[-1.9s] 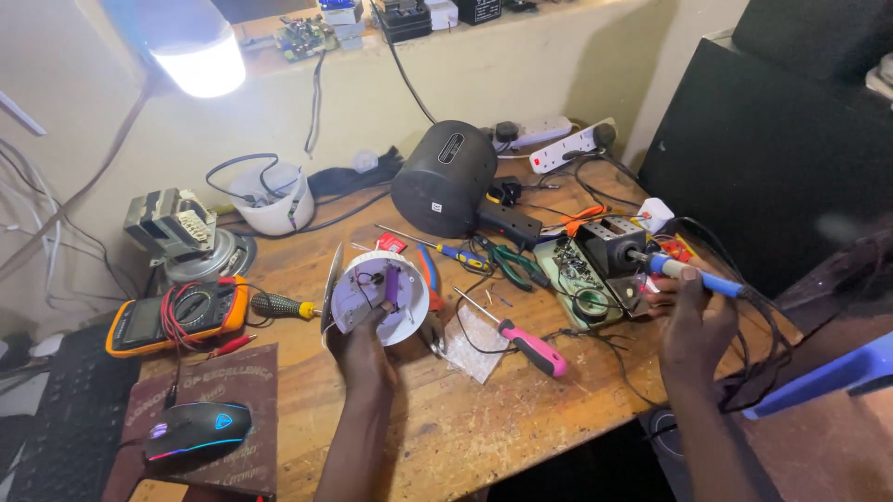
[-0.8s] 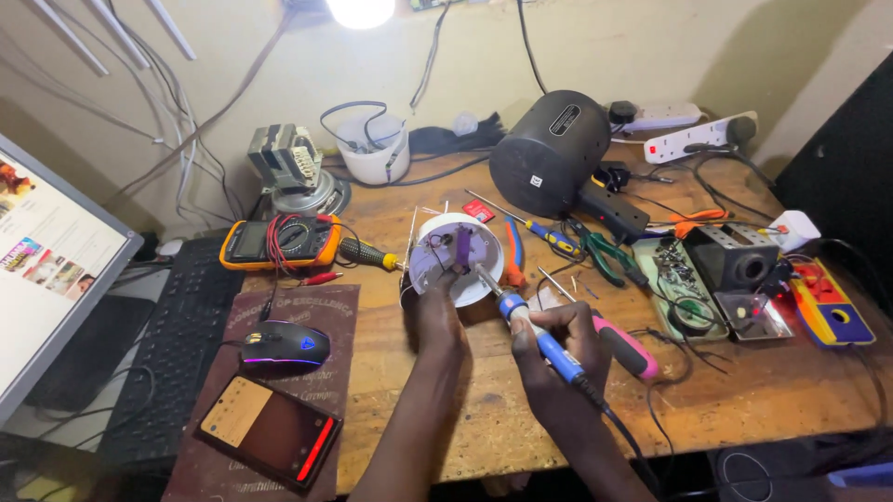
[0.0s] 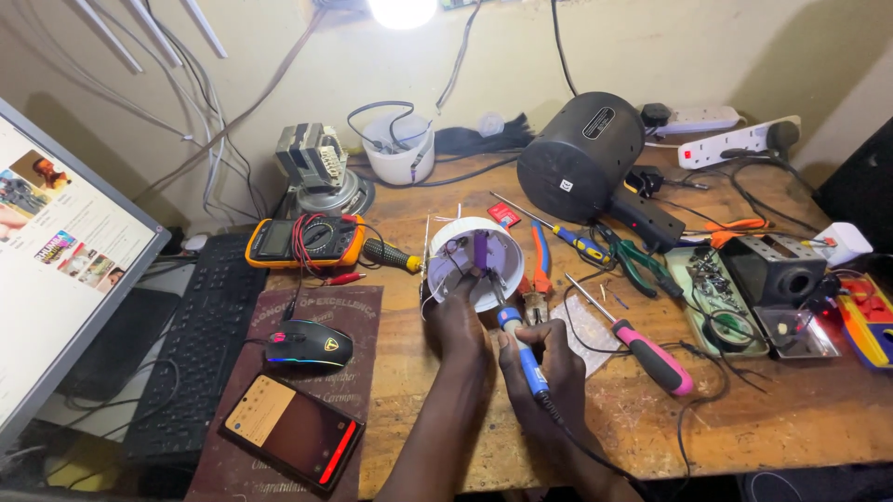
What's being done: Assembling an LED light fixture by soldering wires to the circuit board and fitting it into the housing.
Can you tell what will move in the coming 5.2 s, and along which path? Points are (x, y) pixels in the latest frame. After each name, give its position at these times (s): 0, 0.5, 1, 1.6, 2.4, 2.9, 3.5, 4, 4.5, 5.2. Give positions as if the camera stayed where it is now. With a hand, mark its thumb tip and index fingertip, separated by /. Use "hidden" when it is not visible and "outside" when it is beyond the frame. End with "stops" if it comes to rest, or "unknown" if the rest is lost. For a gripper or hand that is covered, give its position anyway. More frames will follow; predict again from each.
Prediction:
blue soldering iron: (520, 344) (520, 346) (515, 344) (519, 346) (513, 344) (518, 346) (515, 344) (523, 337) (517, 316) (508, 314)
left hand: (483, 267)/(476, 289) (479, 269)/(470, 296) (480, 271)/(459, 279) (480, 268)/(461, 291) (480, 268)/(459, 286) (480, 268)/(460, 291) (479, 273)/(450, 276) (480, 268)/(460, 299) (477, 265)/(447, 297) (476, 267)/(451, 282)
right hand: (506, 340)/(523, 342) (508, 348)/(527, 347) (502, 347)/(520, 340) (509, 348)/(526, 347) (498, 350)/(518, 344) (510, 351)/(526, 347) (503, 349)/(520, 348) (512, 346)/(532, 337) (501, 327)/(524, 321) (493, 330)/(517, 321)

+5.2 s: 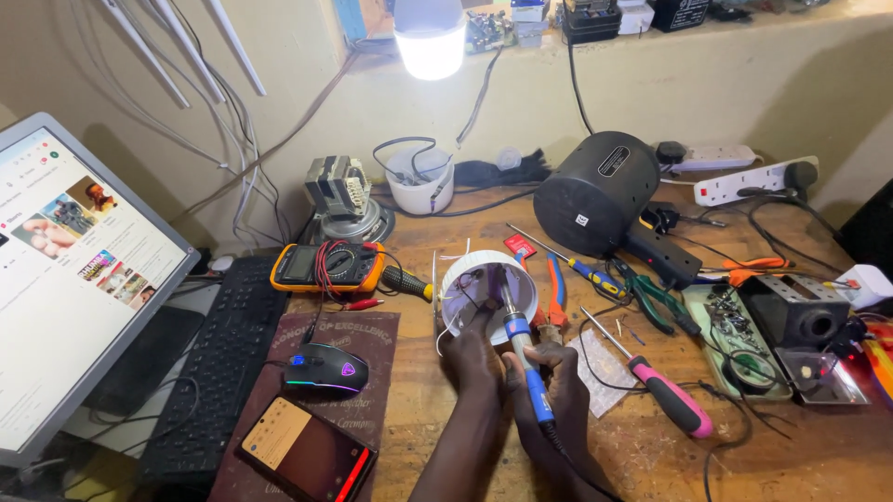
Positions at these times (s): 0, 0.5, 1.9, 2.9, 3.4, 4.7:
left hand: (492, 300)/(467, 313) (494, 300)/(462, 320) (489, 302)/(456, 331) (492, 302)/(462, 320) (492, 298)/(462, 320) (493, 302)/(471, 330)

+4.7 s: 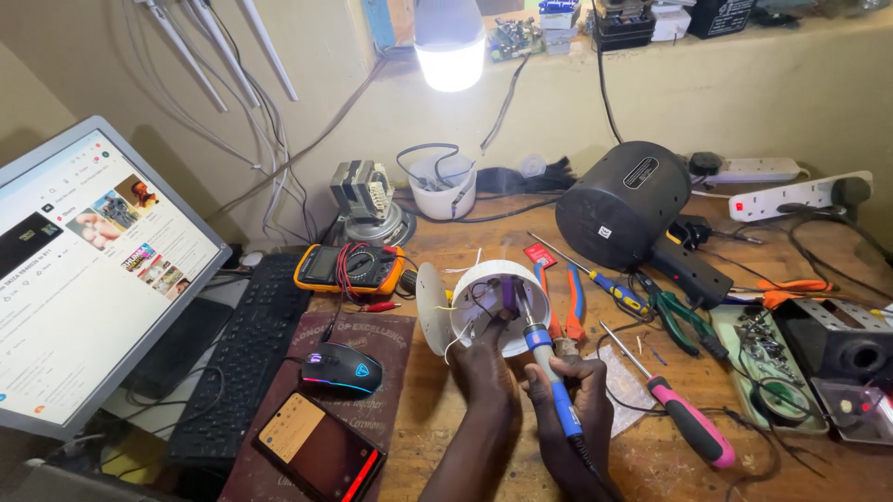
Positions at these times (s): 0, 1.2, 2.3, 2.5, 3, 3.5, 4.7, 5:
blue soldering iron: (546, 361) (532, 377) (531, 380) (538, 384) (539, 384) (536, 380) outside outside
white round lamp housing with purple battery: (501, 307) (489, 304) (489, 307) (489, 306) (490, 306) (491, 307) (516, 301) (518, 303)
round white LED circuit board: (434, 308) (424, 311) (423, 315) (423, 315) (424, 316) (428, 314) (465, 285) (467, 287)
left hand: (504, 312)/(483, 339) (498, 308)/(465, 315) (495, 310)/(463, 327) (496, 309)/(463, 326) (495, 308)/(463, 330) (499, 310)/(469, 324) (527, 309)/(474, 288) (532, 311)/(474, 286)
right hand: (531, 374)/(554, 368) (524, 385)/(544, 386) (523, 388)/(542, 388) (531, 392)/(550, 393) (532, 388)/(550, 394) (522, 387)/(539, 388) outside outside

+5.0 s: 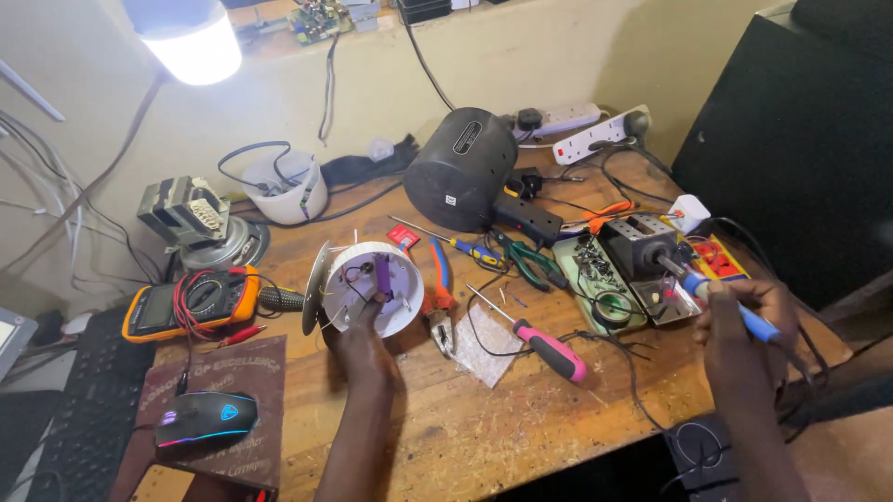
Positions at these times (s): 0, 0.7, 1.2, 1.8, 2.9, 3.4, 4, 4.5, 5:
blue soldering iron: (713, 296) (631, 273) stops
white round lamp housing with purple battery: (374, 289) (369, 289) (343, 311) (345, 318) (348, 308) (349, 309) (353, 298) stops
round white LED circuit board: (315, 287) (316, 286) (293, 291) (283, 327) (299, 334) (298, 325) (317, 314) (284, 317) (324, 328)
yellow and black screwdriver: (280, 298) (280, 298) (260, 285) (208, 301) stops
left hand: (386, 293)/(326, 284) (384, 293)/(367, 285) (377, 318)/(332, 312) (358, 299)/(322, 298) (274, 370)/(295, 347) (268, 343)/(280, 324) (282, 315)/(301, 318) (275, 307)/(282, 321) (312, 341)/(322, 329)
right hand: (719, 285)/(727, 290) (570, 268)/(567, 275) (379, 289)/(384, 269) (391, 287)/(395, 275) (394, 281)/(397, 282) (396, 283)/(397, 279) (339, 345)/(367, 349) (374, 306)/(373, 300) (349, 311)/(350, 302)

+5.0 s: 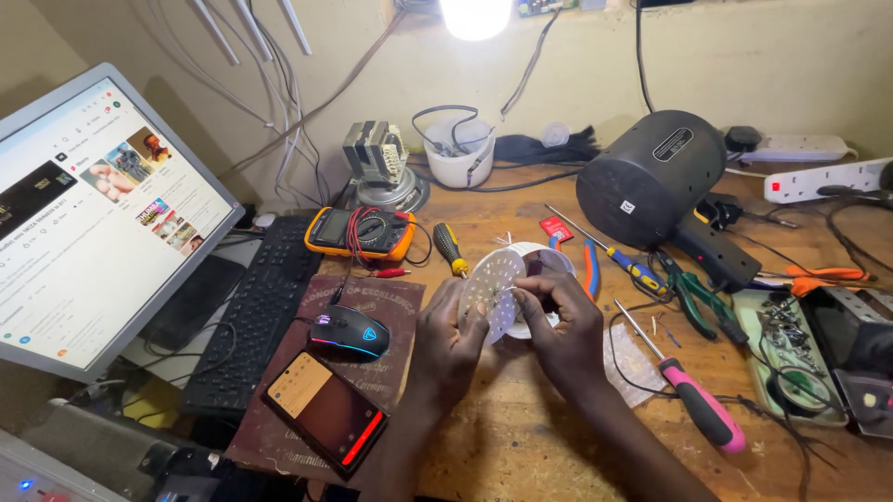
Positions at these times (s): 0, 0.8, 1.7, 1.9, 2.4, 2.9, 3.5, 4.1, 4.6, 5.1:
white round lamp housing with purple battery: (534, 279) (534, 279) (534, 279) (534, 279) (534, 279) (534, 279) (528, 315) (543, 296) (522, 288) (511, 305)
round white LED circuit board: (490, 296) (498, 296) (497, 303) (497, 299) (494, 301) (517, 330) (507, 281) (526, 270) (499, 230) (492, 222)
left hand: (478, 304)/(487, 296) (480, 331)/(493, 315) (485, 320)/(496, 308) (478, 336)/(490, 322) (481, 315)/(490, 294) (490, 326)/(491, 316) (482, 259)/(469, 235) (514, 250)/(510, 225) (452, 222)/(456, 201) (450, 232)/(448, 214)
right hand: (517, 289)/(519, 279) (514, 306)/(518, 307) (517, 304)/(518, 310) (514, 307)/(518, 309) (533, 294)/(529, 290) (592, 282)/(585, 254) (564, 276)/(569, 261) (578, 266)/(576, 258) (568, 272)/(569, 253) (510, 278)/(517, 267)

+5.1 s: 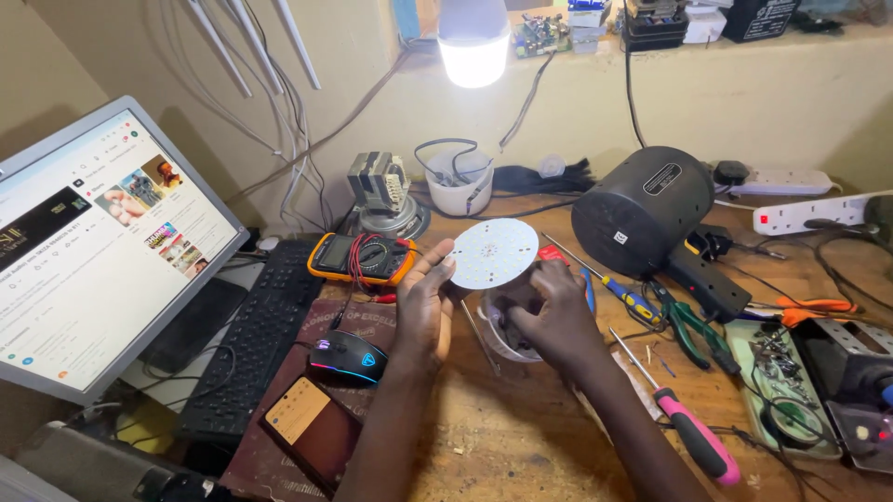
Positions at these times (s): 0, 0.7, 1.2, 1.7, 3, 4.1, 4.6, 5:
round white LED circuit board: (491, 252) (500, 259) (505, 256) (534, 253) (535, 263) (535, 277) (529, 275) (528, 270)
left hand: (451, 262)/(449, 244) (479, 272)/(471, 254) (483, 260)/(477, 256) (526, 256)/(515, 259) (527, 270)/(525, 272) (515, 308)/(524, 261) (510, 278)/(520, 263) (521, 292)/(530, 266)
right hand: (508, 308)/(515, 297) (499, 303)/(505, 305) (521, 284)/(525, 270) (527, 277)/(535, 279) (525, 283)/(532, 278) (529, 291)/(529, 290) (527, 292)/(551, 275) (534, 282)/(563, 263)

